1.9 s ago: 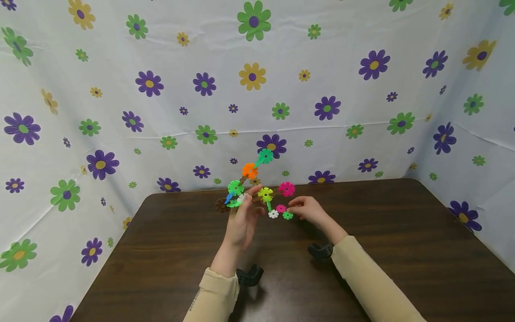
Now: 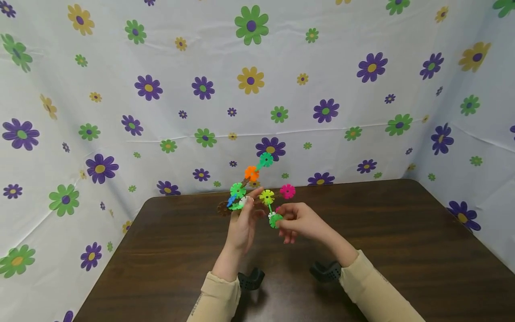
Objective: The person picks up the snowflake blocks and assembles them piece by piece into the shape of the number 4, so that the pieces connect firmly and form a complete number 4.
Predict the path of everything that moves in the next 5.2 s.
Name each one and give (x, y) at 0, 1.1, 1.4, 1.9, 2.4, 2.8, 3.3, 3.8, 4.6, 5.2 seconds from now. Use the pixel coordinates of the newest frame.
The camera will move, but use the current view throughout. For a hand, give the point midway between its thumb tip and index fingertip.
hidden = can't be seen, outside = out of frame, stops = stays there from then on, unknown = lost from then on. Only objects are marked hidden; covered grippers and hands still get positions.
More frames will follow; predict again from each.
right hand: (275, 225) (276, 223) (276, 222) (276, 224) (274, 221) (273, 223) (276, 219) (277, 217) (280, 223) (284, 213)

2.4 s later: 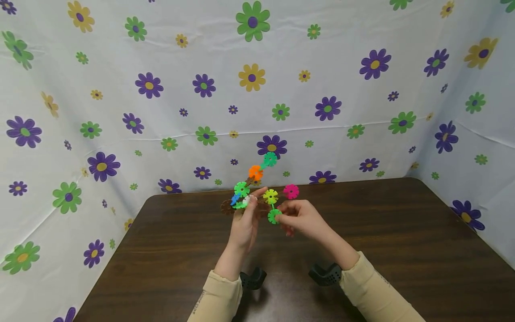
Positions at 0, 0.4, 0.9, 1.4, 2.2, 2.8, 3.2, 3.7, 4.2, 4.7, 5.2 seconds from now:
pink snowflake block: (282, 209) (282, 209) (282, 209) (282, 209) (282, 209) (282, 209) (281, 209) (283, 209) (286, 204) (293, 175) (279, 184)
right hand: (275, 220) (274, 222) (277, 218) (278, 215) (281, 222) (286, 212) (286, 213) (285, 212) (286, 200) (292, 173) (280, 182)

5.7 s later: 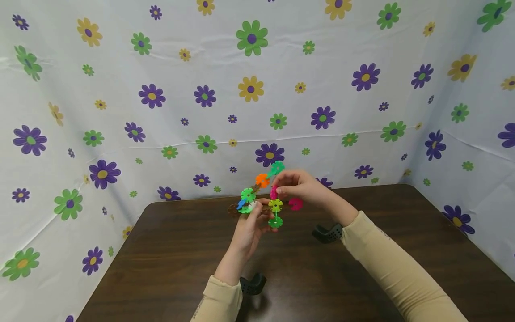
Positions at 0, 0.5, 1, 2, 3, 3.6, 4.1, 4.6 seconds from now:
multicolored snowflake block assembly: (262, 198) (263, 198) (262, 198) (263, 197) (265, 198) (266, 198) (257, 194) (252, 191)
green snowflake block: (275, 222) (276, 223) (275, 222) (276, 223) (278, 222) (278, 223) (270, 218) (268, 214)
left hand: (265, 204) (266, 204) (265, 203) (266, 204) (267, 205) (268, 205) (259, 200) (255, 198)
right hand: (274, 191) (273, 192) (272, 195) (273, 205) (277, 205) (277, 203) (297, 189) (276, 214)

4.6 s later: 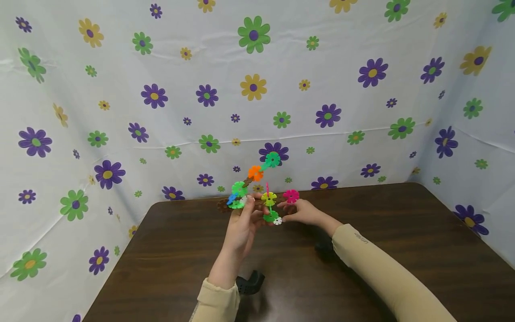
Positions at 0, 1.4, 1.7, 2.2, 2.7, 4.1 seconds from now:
multicolored snowflake block assembly: (254, 191) (255, 192) (259, 193) (262, 193) (262, 194) (266, 195)
green snowflake block: (270, 216) (271, 217) (275, 218) (276, 219) (277, 219) (280, 222)
pink snowflake block: (268, 190) (269, 188) (273, 190) (276, 191) stops
white snowflake block: (278, 221) hidden (294, 174) (277, 176) (276, 177) (278, 183)
left hand: (257, 199) (258, 200) (262, 201) (265, 201) stops
right hand: (280, 214) (288, 197) (296, 173) (280, 177) (278, 178) (286, 184)

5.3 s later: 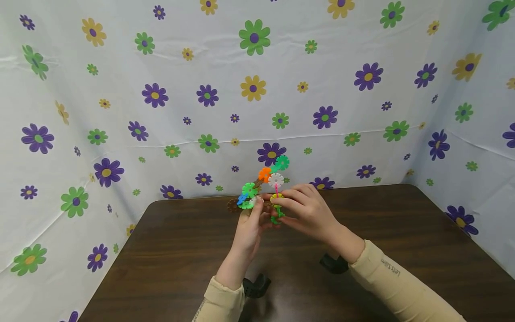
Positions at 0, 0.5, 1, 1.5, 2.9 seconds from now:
multicolored snowflake block assembly: (264, 192) (266, 190) (270, 185) (275, 181) (266, 218)
green snowflake block: (277, 218) (281, 215) (284, 212) (289, 210) (278, 236)
pink snowflake block: (277, 190) (280, 186) (285, 182) (290, 178) (277, 215)
white snowflake block: (276, 181) (280, 178) (285, 172) (290, 167) (276, 208)
left hand: (267, 198) (270, 195) (275, 192) (253, 189) (247, 224)
right hand: (276, 212) (279, 210) (284, 206) (287, 203) (273, 229)

